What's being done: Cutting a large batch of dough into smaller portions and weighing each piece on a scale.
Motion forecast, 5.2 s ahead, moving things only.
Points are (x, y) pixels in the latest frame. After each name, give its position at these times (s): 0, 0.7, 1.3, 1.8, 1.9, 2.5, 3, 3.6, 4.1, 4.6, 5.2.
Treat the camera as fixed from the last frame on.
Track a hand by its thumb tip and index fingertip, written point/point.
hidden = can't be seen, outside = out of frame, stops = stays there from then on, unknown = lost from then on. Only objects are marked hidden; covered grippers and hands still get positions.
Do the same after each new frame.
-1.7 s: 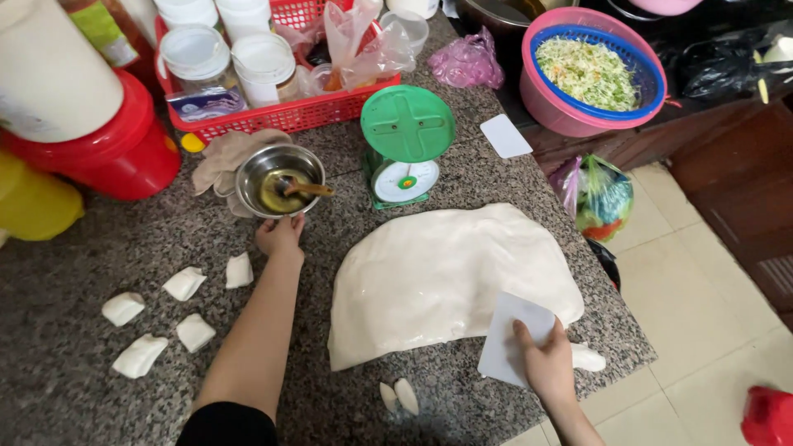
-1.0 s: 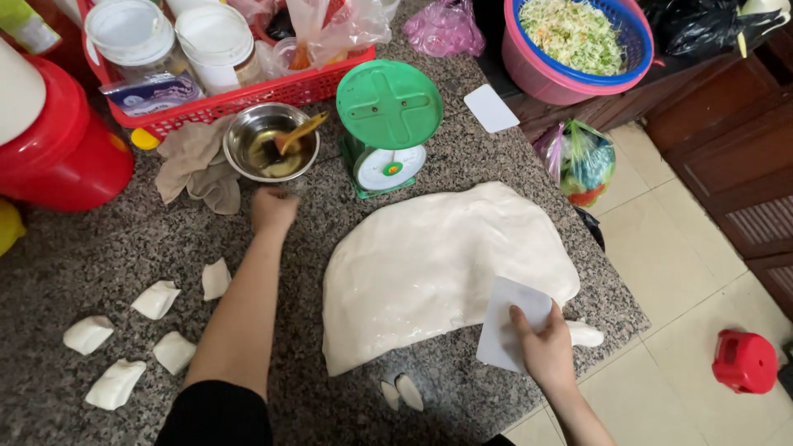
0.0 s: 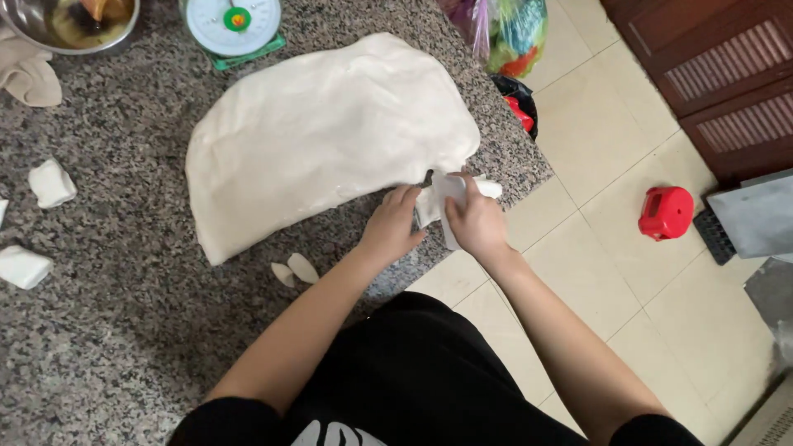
white plastic dough scraper: (449, 204) (440, 193) (438, 186) (440, 182) (440, 180) (437, 176) (436, 184) (435, 179) stops
small dough portion: (426, 207) (368, 144) (301, 73) outside outside outside (391, 234) outside outside outside (237, 47)
left hand: (424, 232)/(417, 190) (433, 230)/(425, 191) (325, 92)/(281, 42) outside outside outside (400, 256)/(399, 231) outside outside outside (256, 71)/(242, 51)
right hand: (449, 200)/(457, 175) (444, 203)/(443, 179) (440, 200)/(442, 174) (442, 197)/(446, 171) (443, 196)/(446, 171) (439, 192)/(443, 176) (437, 200)/(441, 175) (437, 195)/(441, 175) (438, 193)/(438, 170) (437, 193)/(440, 168) (431, 189)/(438, 162)

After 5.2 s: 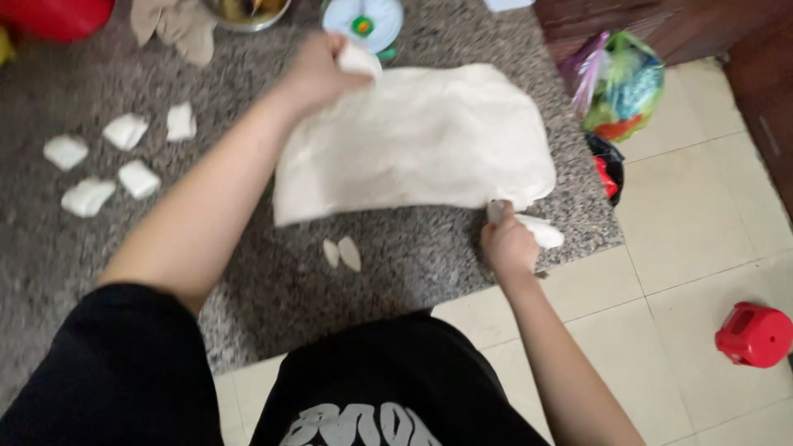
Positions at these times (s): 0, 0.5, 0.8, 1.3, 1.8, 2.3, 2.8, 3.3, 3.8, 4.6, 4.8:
white plastic dough scraper: (494, 213) (376, 258) (348, 262) (336, 261) (336, 255) (417, 239) (568, 245) (633, 251) (574, 245) (405, 236) (405, 221)
tapered strip of dough: (540, 232) (540, 232) (540, 232) (540, 232) (540, 232) (540, 232) (540, 232) (549, 226) (448, 244) (450, 230) (450, 230)
small dough portion: (358, 59) (306, 276) (315, 271) (324, 264) (287, 248) (197, 164) (198, 171) stops
left hand: (368, 81)/(362, 63) (303, 292)/(316, 263) (309, 285)/(323, 248) (317, 281)/(333, 240) (283, 264)/(283, 243) (214, 174)/(160, 148) (482, 266)/(484, 235) (524, 246)/(517, 210) (444, 274)/(430, 256) (407, 262)/(398, 233) (410, 269)/(399, 235)
right hand: (492, 225)/(507, 202) (373, 245)/(389, 224) (343, 248)/(373, 221) (333, 251)/(352, 226) (333, 243)/(355, 224) (418, 222)/(440, 213) (571, 234)/(592, 215) (641, 237)/(657, 228) (578, 230)/(588, 219) (409, 244)/(403, 221) (412, 232)/(411, 205)

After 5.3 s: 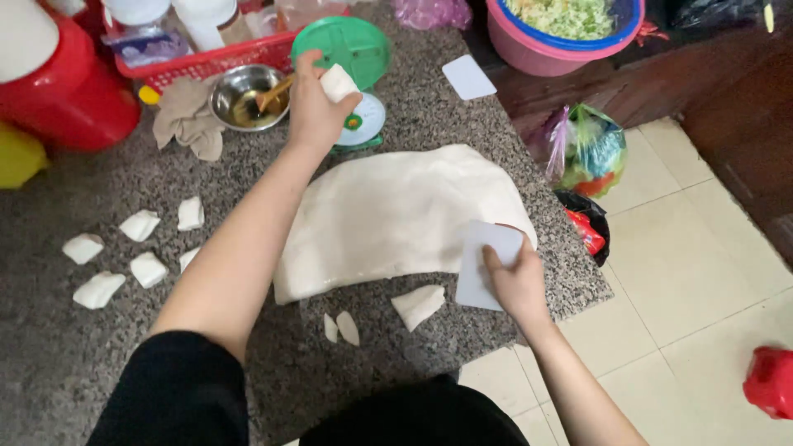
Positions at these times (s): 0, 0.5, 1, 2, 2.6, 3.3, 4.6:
white plastic dough scraper: (487, 264) (511, 272) (507, 277) (389, 323) (398, 302) (514, 270) (459, 268)
small dough portion: (338, 84) (359, 82) (355, 80) (364, 325) (345, 294) (353, 71) (329, 179)
left hand: (356, 97)/(319, 51) (361, 80)/(325, 43) (359, 84)/(328, 47) (378, 323)/(357, 321) (355, 303)/(340, 282) (344, 72)/(311, 33) (353, 184)/(326, 159)
right hand: (485, 250)/(497, 231) (512, 256)/(523, 245) (509, 261)/(523, 247) (384, 318)/(385, 291) (395, 294)/(407, 266) (518, 255)/(528, 246) (459, 250)/(465, 239)

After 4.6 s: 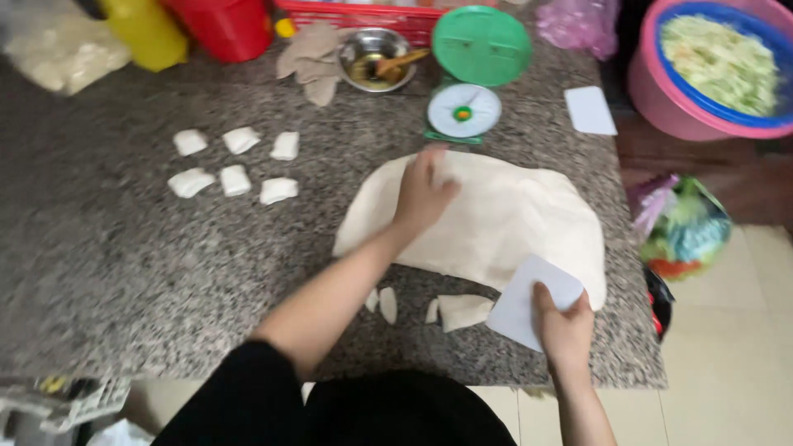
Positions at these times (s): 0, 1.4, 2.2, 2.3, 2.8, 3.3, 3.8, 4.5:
white plastic dough scraper: (533, 302) (481, 319) (533, 337) (561, 339) (586, 329) (577, 321) (546, 314) (580, 323)
small dough portion: (442, 171) (186, 226) stops
small dough portion: hidden (471, 316) (461, 174) (480, 104) (488, 81) (497, 74) (499, 72) (503, 70)
thin dough sliver: (432, 311) (432, 311) (432, 311) (432, 311) (432, 311) (432, 311) (430, 271) (494, 140)
left hand: (456, 183)/(440, 151) (469, 341)/(466, 304) (480, 188)/(454, 158) (496, 111)/(466, 85) (493, 95)/(471, 38) (507, 87)/(486, 39) (408, 287)/(421, 276) (476, 150)/(474, 141)
right hand: (540, 284)/(548, 276) (481, 321)/(486, 297) (534, 323)/(550, 304) (566, 323)/(585, 307) (591, 313)/(607, 301) (583, 305)/(598, 297) (551, 298)/(563, 288) (586, 306)/(598, 299)

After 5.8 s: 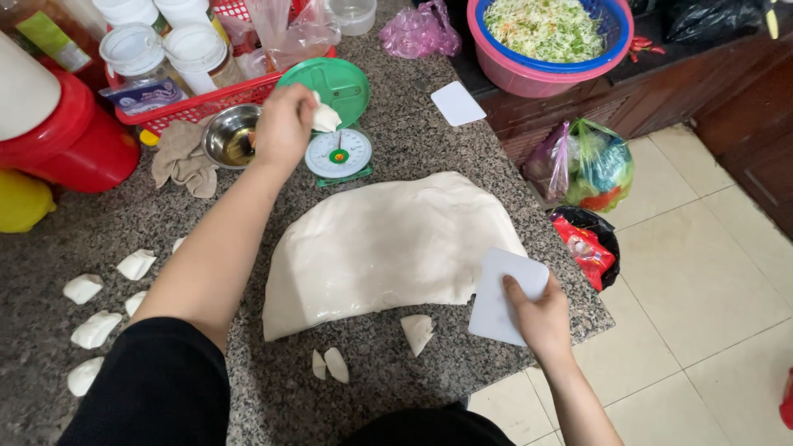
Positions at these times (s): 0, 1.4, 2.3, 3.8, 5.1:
white plastic dough scraper: (507, 296) (414, 316) (498, 330) (512, 321) (483, 318)
tapered strip of dough: (418, 332) (418, 332) (429, 345) (325, 110) (196, 352)
small dough portion: (325, 118) (137, 372) stops
narrow dough scrap: (318, 364) (318, 364) (318, 364) (318, 364) (365, 367)
oval dough scrap: (336, 364) (336, 364) (336, 364) (336, 364) (369, 364)
left hand: (306, 107)/(311, 102) (120, 370)/(101, 398) (425, 368)/(424, 333) (328, 129)/(313, 87) (371, 375)/(364, 354)
right hand: (508, 280)/(516, 271) (413, 304)/(425, 288) (500, 315)/(512, 303) (514, 305)/(524, 295) (482, 302)/(491, 290)

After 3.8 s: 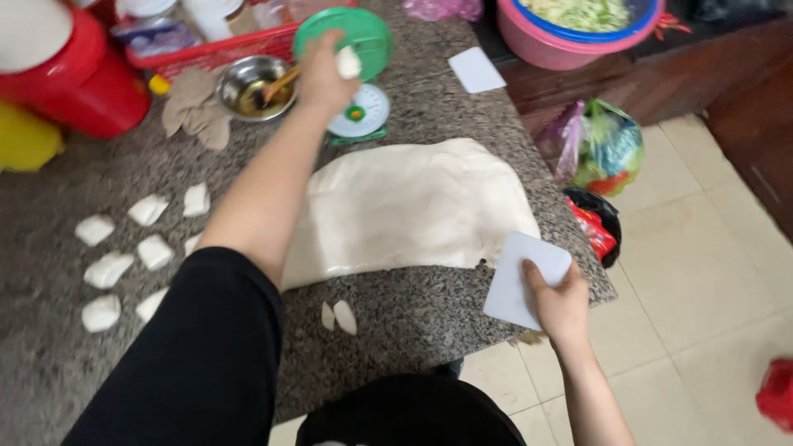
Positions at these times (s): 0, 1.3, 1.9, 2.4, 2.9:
white plastic dough scraper: (525, 280) (497, 275) (544, 299) (513, 263) (626, 278)
tapered strip of dough: (348, 62) (213, 296) stops
narrow dough scrap: (327, 316) (378, 319) (395, 311) hidden hidden
oval dough scrap: (344, 317) (382, 316) (405, 316) hidden hidden
left hand: (353, 80)/(341, 35) (383, 325)/(377, 307) (399, 318)/(398, 299) (486, 274)/(489, 275) (534, 276)/(520, 265)
right hand: (528, 265)/(539, 256) (498, 260)/(507, 249) (554, 298)/(557, 288) (528, 254)/(533, 246) (644, 270)/(629, 263)

